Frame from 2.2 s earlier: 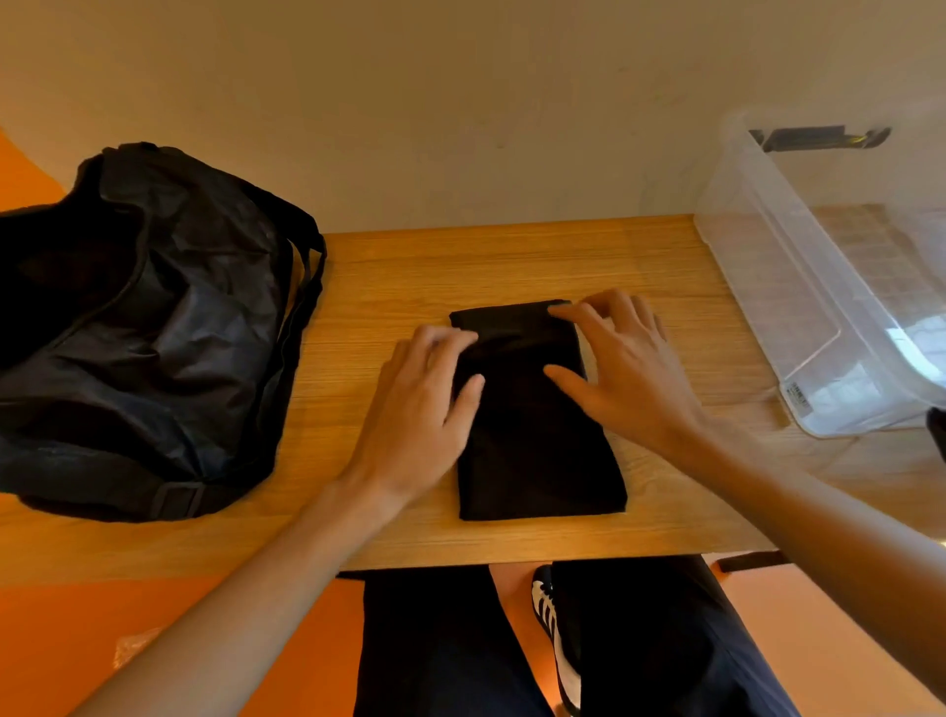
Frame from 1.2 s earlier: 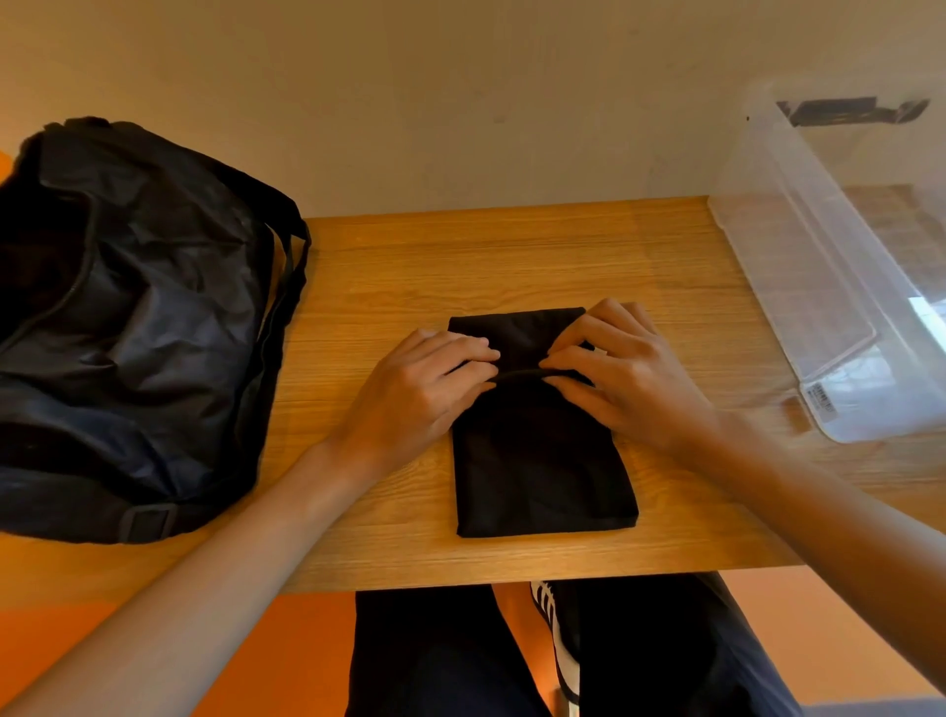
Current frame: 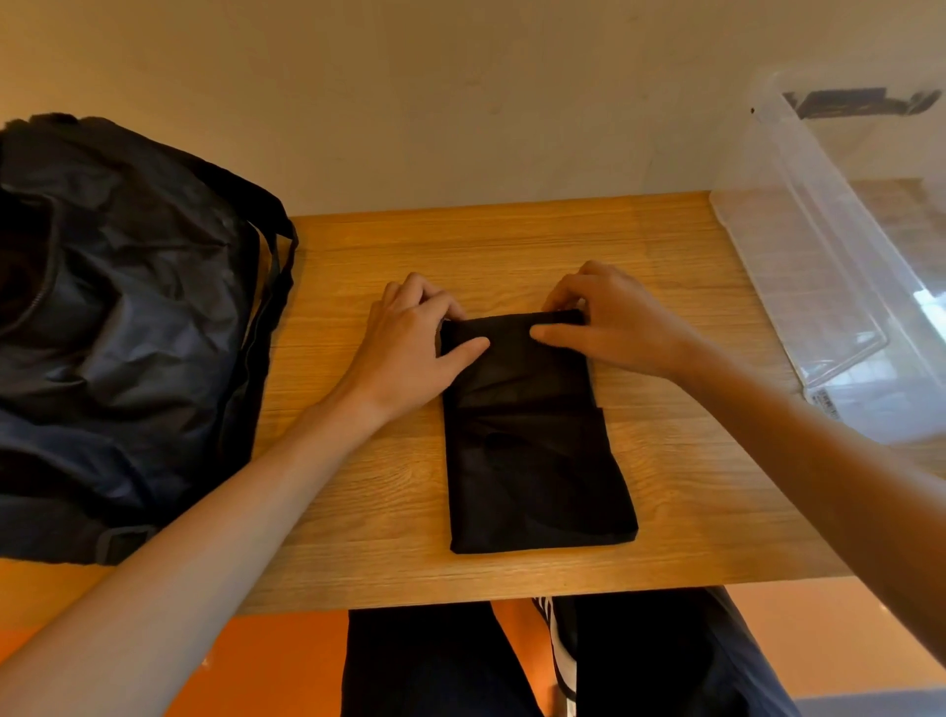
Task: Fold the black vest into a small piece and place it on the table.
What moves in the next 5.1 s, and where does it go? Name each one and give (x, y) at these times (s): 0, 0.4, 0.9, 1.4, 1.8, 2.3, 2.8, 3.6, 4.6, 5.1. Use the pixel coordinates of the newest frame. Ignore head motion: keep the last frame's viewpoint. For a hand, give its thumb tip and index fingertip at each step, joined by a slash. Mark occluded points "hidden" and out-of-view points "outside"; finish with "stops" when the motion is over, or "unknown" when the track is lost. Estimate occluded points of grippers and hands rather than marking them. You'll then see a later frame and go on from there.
folded black vest: (532, 432) (530, 432) (536, 429) (536, 455) (537, 476) (529, 467) (524, 471) (634, 322) (699, 237) (652, 231)
left hand: (482, 337)/(463, 320) (488, 329)/(476, 314) (493, 383)/(488, 360) (441, 461)/(475, 442) (492, 473)/(502, 406) (477, 492)/(460, 369) (461, 573)/(486, 474) (585, 345)/(612, 283) (628, 264)/(675, 212) (613, 266)/(623, 209)
right hand: (532, 328)/(541, 315) (536, 355)/(537, 327) (565, 374)/(557, 342) (591, 446)/(570, 407) (577, 487)/(548, 417) (578, 480)/(582, 376) (544, 521)/(509, 440) (618, 365)/(637, 304) (661, 341)/(653, 325) (656, 296)/(690, 245)

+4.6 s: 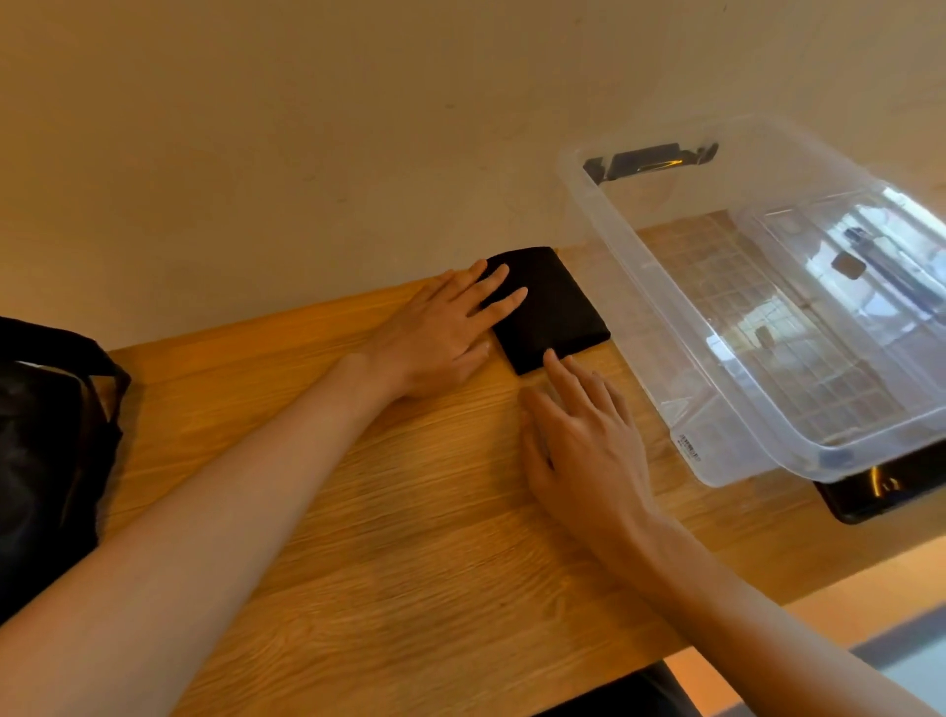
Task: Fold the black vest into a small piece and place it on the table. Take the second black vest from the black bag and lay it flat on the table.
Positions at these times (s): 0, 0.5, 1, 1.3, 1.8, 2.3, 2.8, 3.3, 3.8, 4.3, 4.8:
folded black vest: (544, 308) (525, 304) stops
left hand: (491, 338)/(522, 282) (469, 350)/(472, 288) (127, 451)/(121, 341) outside outside outside outside outside unknown
right hand: (529, 418)/(525, 395) (514, 375)/(538, 316) (203, 411)/(238, 314) outside outside outside outside outside outside unknown

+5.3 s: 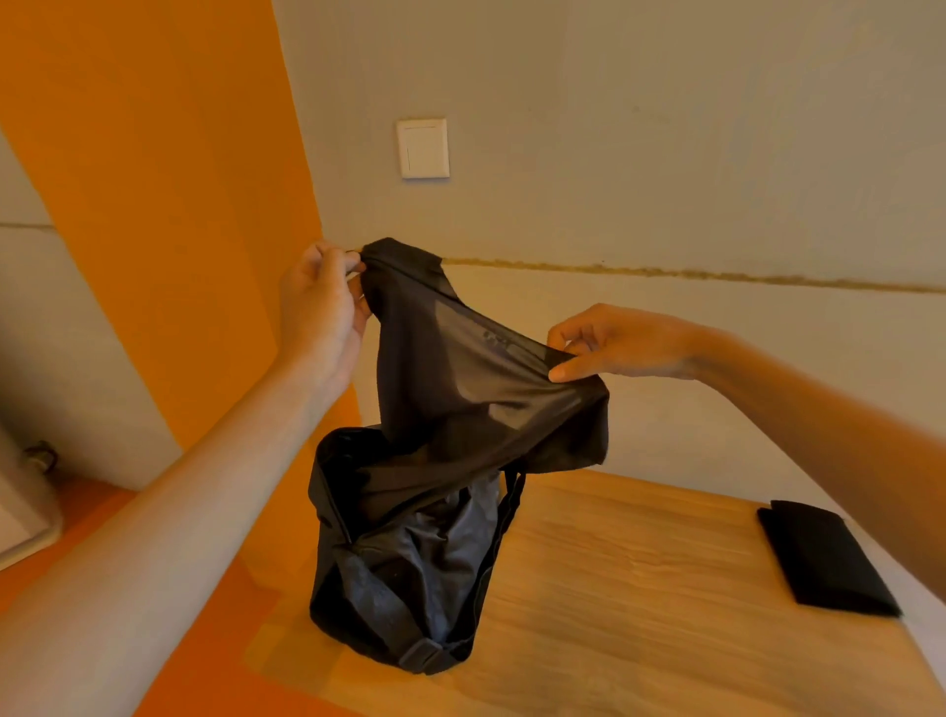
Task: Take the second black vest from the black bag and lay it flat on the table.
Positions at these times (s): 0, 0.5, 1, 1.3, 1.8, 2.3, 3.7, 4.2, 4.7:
sheer black V-neck vest: (466, 392) (500, 344) (603, 319) (631, 314) (664, 310) (737, 355) (703, 410) (713, 376) (677, 350)
left hand: (355, 262)/(355, 272) (405, 193)/(401, 203) (501, 194)/(501, 191) (522, 154)/(524, 159) outside (620, 84)/(621, 92) (744, 130)/(689, 129) (658, 365)/(699, 279) (533, 208)/(545, 205)
right hand: (543, 369)/(551, 378) (630, 295)/(632, 307) (770, 164)/(777, 181) (828, 181)/(832, 167) outside outside (755, 75)/(765, 86) outside outside/(933, 15)

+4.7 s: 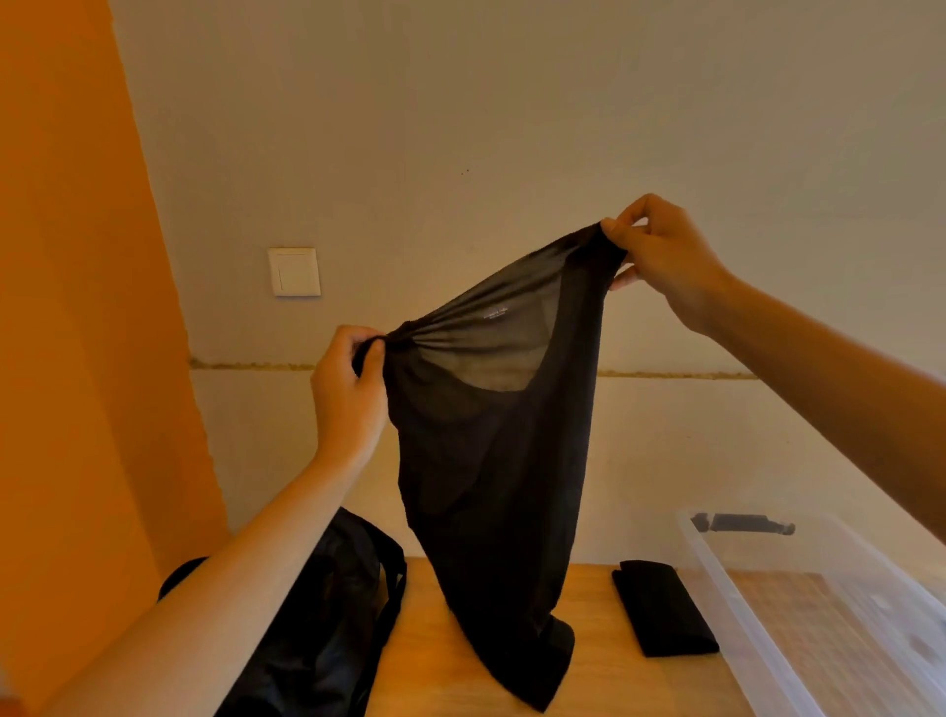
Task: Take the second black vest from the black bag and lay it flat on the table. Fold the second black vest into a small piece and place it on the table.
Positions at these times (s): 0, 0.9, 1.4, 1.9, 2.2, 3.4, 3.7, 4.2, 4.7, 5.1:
sheer black V-neck vest: (495, 451) (520, 471) (537, 464) (542, 572) (519, 670) outside outside outside outside outside
left hand: (374, 342)/(383, 339) (382, 292)/(385, 299) (353, 147)/(348, 156) (429, 300)/(422, 309) (461, 456)/(452, 465) outside/(468, 684) outside outside outside outside
right hand: (609, 222)/(609, 230) (689, 271)/(668, 269) (787, 159)/(768, 177) (658, 319)/(652, 334) (586, 465)/(589, 474) outside/(611, 679) outside outside outside outside

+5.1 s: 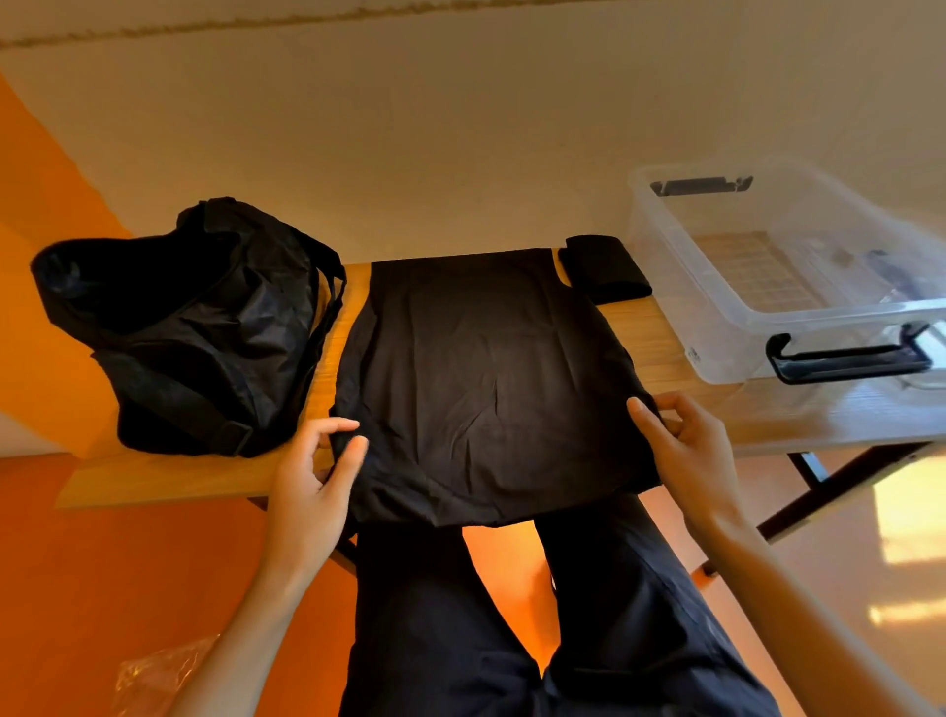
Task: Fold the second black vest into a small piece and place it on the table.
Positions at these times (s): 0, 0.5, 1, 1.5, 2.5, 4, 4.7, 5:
sheer black V-neck vest: (488, 387) (488, 412) (495, 424) (497, 430) (503, 449) (490, 393) (493, 409) (495, 414)
left hand: (368, 441)/(359, 425) (383, 527)/(372, 451) (362, 547)/(348, 474) (365, 618)/(377, 580) (316, 597)/(332, 582) (369, 463)/(342, 421) (368, 522)/(369, 512) (359, 533)/(362, 530)
right hand: (629, 404)/(630, 412) (648, 438)/(637, 436) (661, 494)/(642, 478) (627, 560)/(642, 561) (668, 551)/(667, 506) (629, 411)/(647, 366) (634, 491)/(645, 515) (650, 494)/(647, 520)

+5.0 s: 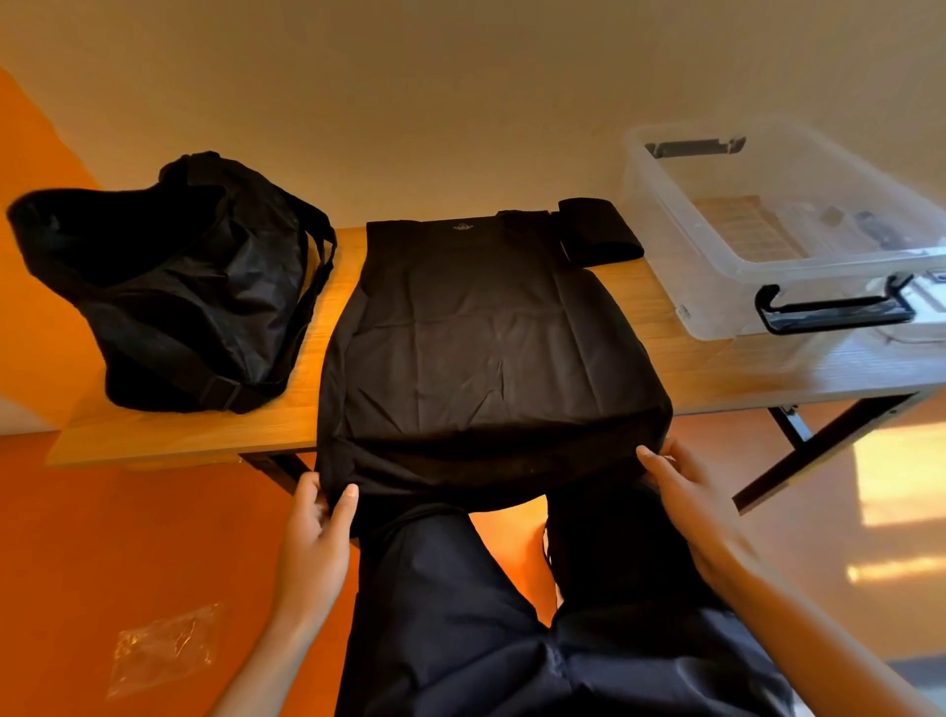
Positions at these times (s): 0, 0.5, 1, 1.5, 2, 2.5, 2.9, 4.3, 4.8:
sheer black V-neck vest: (488, 370) (490, 402) (493, 408) (494, 407) (497, 418) (504, 427) (506, 425) (506, 434) (501, 389)
left hand: (353, 485)/(356, 482) (366, 520)/(354, 494) (315, 515)/(343, 509) (376, 562)/(384, 549) (370, 582)/(374, 556) (332, 596)/(345, 601) (323, 580)/(342, 557) (324, 630)/(326, 620) (305, 450)/(313, 455)
right hand: (639, 445)/(636, 469) (615, 495)/(621, 493) (641, 495)/(644, 486) (634, 473)/(636, 486) (715, 522)/(666, 501) (727, 563)/(709, 559) (783, 546)/(722, 518) (809, 501)/(773, 471) (769, 393)/(756, 380)

